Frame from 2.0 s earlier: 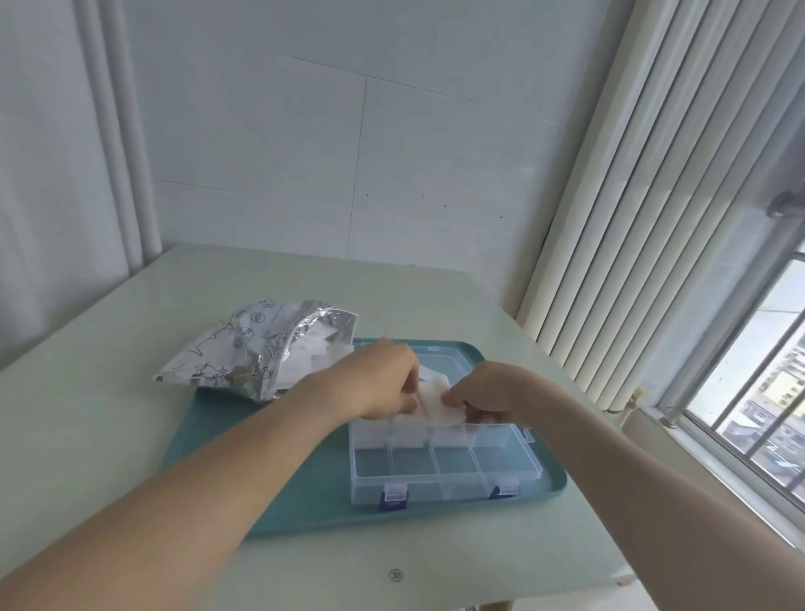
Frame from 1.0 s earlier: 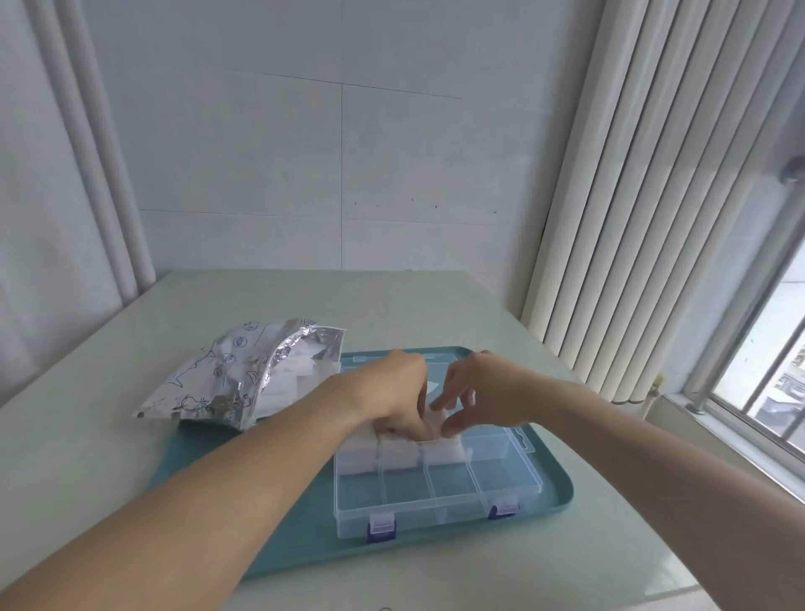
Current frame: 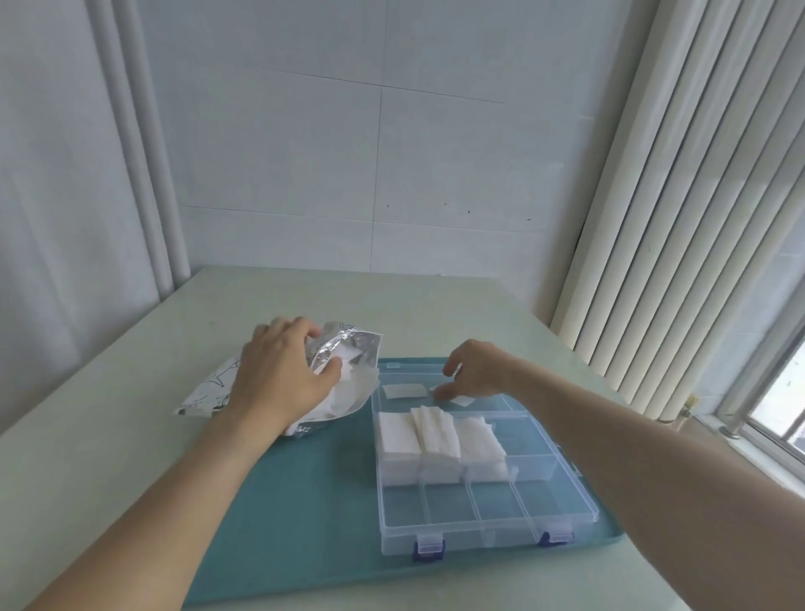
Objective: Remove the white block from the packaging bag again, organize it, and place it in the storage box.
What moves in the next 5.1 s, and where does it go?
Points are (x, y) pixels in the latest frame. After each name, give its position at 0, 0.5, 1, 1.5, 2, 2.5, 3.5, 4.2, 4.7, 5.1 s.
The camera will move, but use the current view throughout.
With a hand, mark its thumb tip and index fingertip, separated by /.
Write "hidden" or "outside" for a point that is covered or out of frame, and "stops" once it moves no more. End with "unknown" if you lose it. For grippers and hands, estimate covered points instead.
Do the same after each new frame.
silver foil packaging bag: (299, 374) (295, 380) (294, 380) (282, 378) (281, 378) (278, 381) (266, 366) stops
thick bunch of white cotton pads: hidden hidden hidden hidden hidden (313, 369) (448, 343) (454, 329) (438, 331) (424, 341)
left hand: (331, 361)/(319, 349) (299, 347)/(288, 372) (288, 344)/(281, 370) (272, 338)/(273, 362) (265, 328)/(263, 358) (263, 327)/(257, 362) (424, 356)/(415, 330) (421, 336)/(423, 337) (405, 338)/(400, 337) (415, 306)/(449, 323)
right hand: (431, 393)/(449, 382) (397, 395)/(392, 380) (385, 390)/(390, 367) (317, 387)/(313, 364) (309, 390)/(328, 380) (306, 376)/(317, 376) (431, 341)/(435, 341) (440, 320)/(440, 321) (428, 324)/(422, 325) (421, 320)/(428, 324)

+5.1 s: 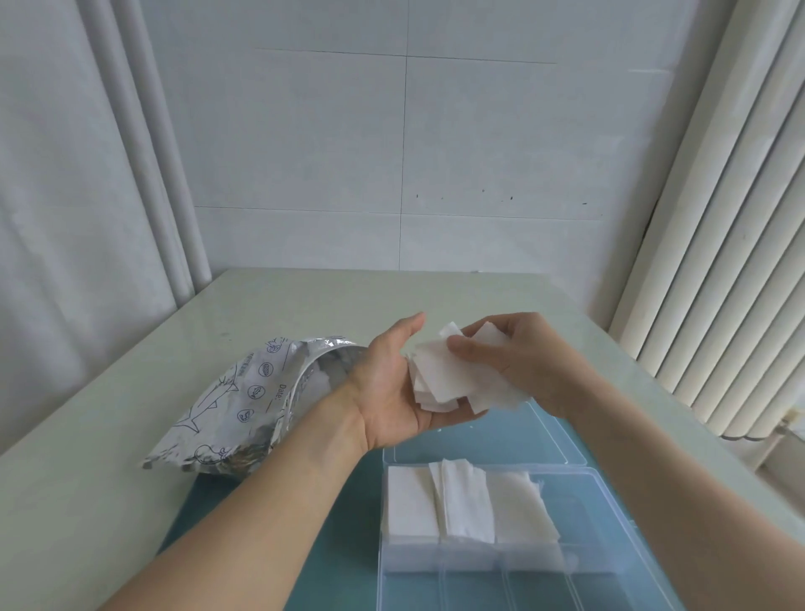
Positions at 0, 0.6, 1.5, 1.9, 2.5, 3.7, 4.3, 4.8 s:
thick bunch of white cotton pads: (450, 370) (419, 379) (418, 362) (424, 357) (445, 381) (435, 378) (441, 366) (425, 355)
thin bunch of white cotton pads: hidden (520, 415) (515, 443) stops
left hand: (439, 326)/(484, 346) (434, 364)/(442, 367) (430, 344)/(435, 346) (439, 336)/(447, 337) (452, 320)/(490, 367) (473, 377)/(479, 376) (480, 366)/(482, 358) (479, 361)/(481, 358)
right hand: (446, 343)/(457, 347) (478, 399)/(481, 390) (487, 336)/(487, 341) (477, 340)/(480, 340) (456, 362)/(452, 335) (453, 375)/(427, 314) (422, 420)/(421, 349) (430, 434)/(433, 359)

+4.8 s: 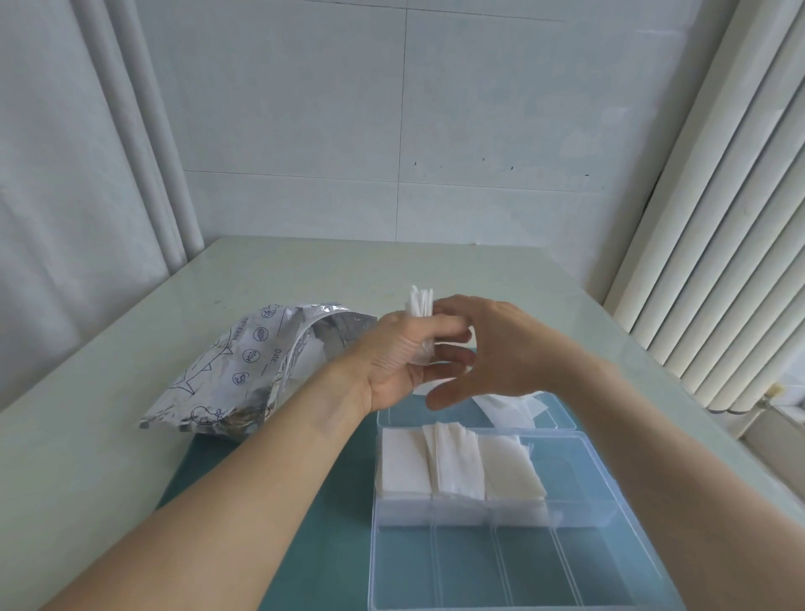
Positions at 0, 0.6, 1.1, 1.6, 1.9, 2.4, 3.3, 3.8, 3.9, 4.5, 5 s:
thick bunch of white cotton pads: (420, 322) (437, 338) (457, 368) (544, 388) (511, 457) (508, 462) stops
thin bunch of white cotton pads: (511, 409) (511, 409) (511, 409) (511, 409) (511, 409) (511, 409) (511, 409) (489, 403) (489, 403) (480, 395) (483, 389)
left hand: (474, 327)/(477, 324) (475, 340)/(484, 346) (501, 386)/(512, 394) (481, 418)/(483, 395) (461, 458)/(453, 447) (455, 461)/(448, 454) (486, 469)/(480, 454) (429, 364)/(434, 371) (421, 369)/(432, 371) (412, 383)/(440, 364) (409, 333)/(432, 331)
right hand: (424, 398)/(429, 325) (411, 388)/(406, 311) (483, 390)/(459, 348) (541, 376)/(537, 373) (501, 435)/(518, 415) (494, 445)/(532, 446) (543, 362)/(536, 376) (465, 422)/(489, 379) (469, 422)/(480, 377) (478, 412)/(476, 387) (450, 394)/(458, 381)

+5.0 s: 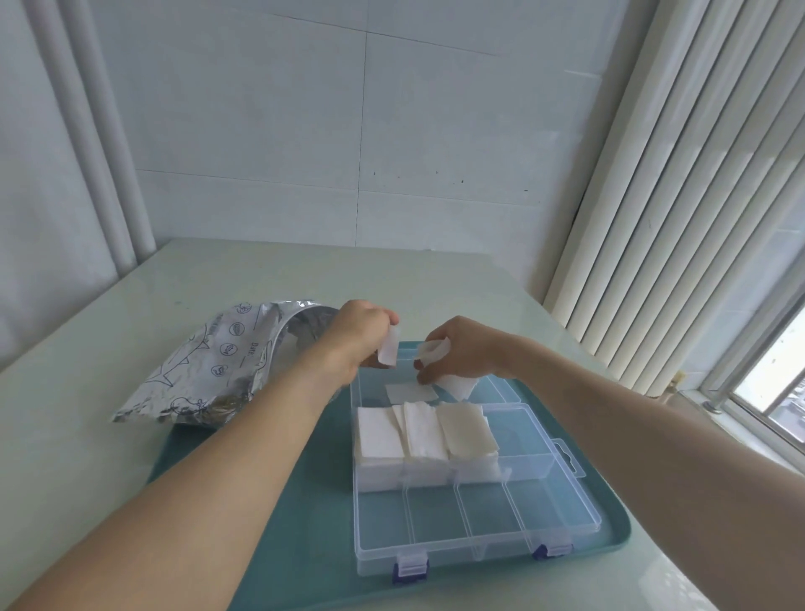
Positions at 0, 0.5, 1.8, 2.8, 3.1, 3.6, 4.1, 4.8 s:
thin bunch of white cotton pads: (447, 370) (446, 375) (478, 271) (426, 299) (381, 304) (388, 321) (384, 322) (200, 395)
left hand: (379, 326)/(399, 323) (396, 333)/(392, 329) (405, 316)/(417, 318) (409, 279)/(424, 299) (378, 310)/(379, 306) (402, 316)/(391, 315) (386, 290)/(424, 317) (350, 339)/(354, 337)
right hand: (416, 380)/(422, 369) (419, 398)/(427, 380) (435, 288)/(449, 294) (417, 280)/(435, 293) (425, 325)/(426, 330) (429, 378)/(432, 368) (389, 324)/(409, 313) (299, 404)/(319, 327)

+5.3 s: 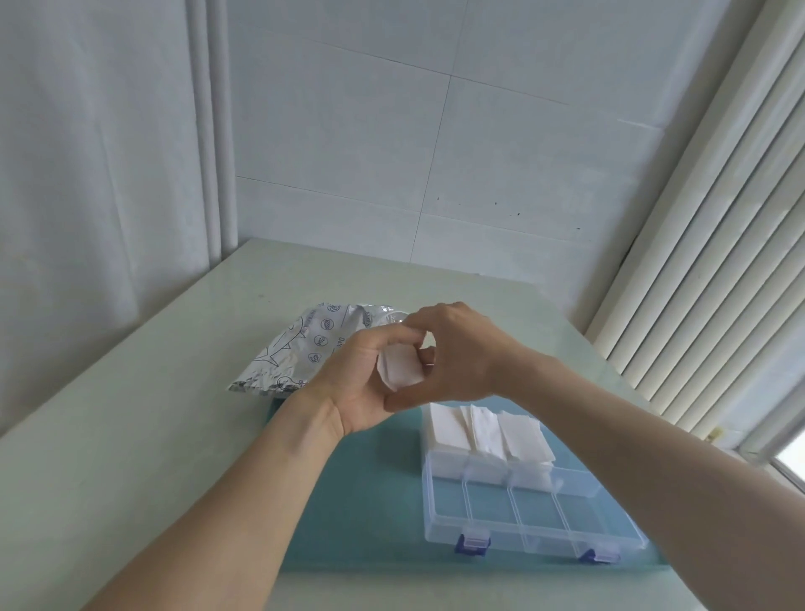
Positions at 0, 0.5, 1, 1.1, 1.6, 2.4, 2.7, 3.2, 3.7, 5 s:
silver foil packaging bag: (314, 345) (314, 345) (314, 345) (314, 345) (314, 345) (314, 345) (314, 345) (314, 345) (314, 345) (343, 362)
thin bunch of white cotton pads: (400, 365) (404, 359) (403, 365) (403, 366) (404, 369) (460, 350) (455, 348) (451, 352) (416, 366) (329, 346)
left hand: (432, 342)/(437, 337) (442, 337)/(449, 326) (430, 316)/(445, 318) (428, 317)/(453, 323) (441, 347)/(441, 346) (436, 338)/(448, 345) (428, 340)/(434, 339) (441, 351)/(434, 347) (435, 339)/(450, 336) (339, 331)/(348, 325)
right hand: (384, 400)/(402, 353) (389, 397)/(401, 335) (385, 403)/(391, 344) (386, 407)/(386, 344) (412, 393)/(401, 323) (469, 340)/(471, 338) (475, 342)/(476, 331) (468, 337)/(458, 328) (428, 333)/(420, 329) (402, 367)/(402, 359)

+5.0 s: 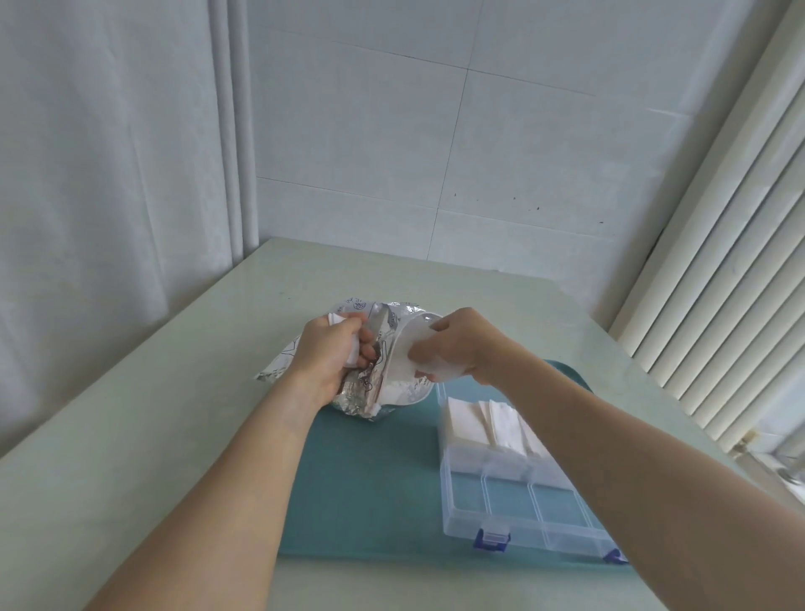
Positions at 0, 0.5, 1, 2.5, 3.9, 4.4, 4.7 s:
silver foil packaging bag: (361, 357) (343, 348) stops
thin bunch of white cotton pads: (347, 340) (414, 313) (455, 376) (447, 394) (443, 401) (451, 402) (446, 392)
loose bunch of white cotton pads: (434, 357) (505, 357) (519, 387) (510, 353) (521, 366) (509, 381) (524, 355)
left hand: (357, 325)/(366, 320) (437, 308)/(439, 312) (482, 337)/(487, 367) (478, 365)/(493, 366) (466, 342)/(494, 368) (466, 344)/(493, 358) (456, 343)/(478, 360)
right hand: (420, 361)/(420, 354) (510, 365)/(504, 362) (527, 391)/(524, 391) (505, 348)/(507, 342) (515, 370)/(514, 369) (495, 380)/(517, 390) (517, 348)/(519, 351)

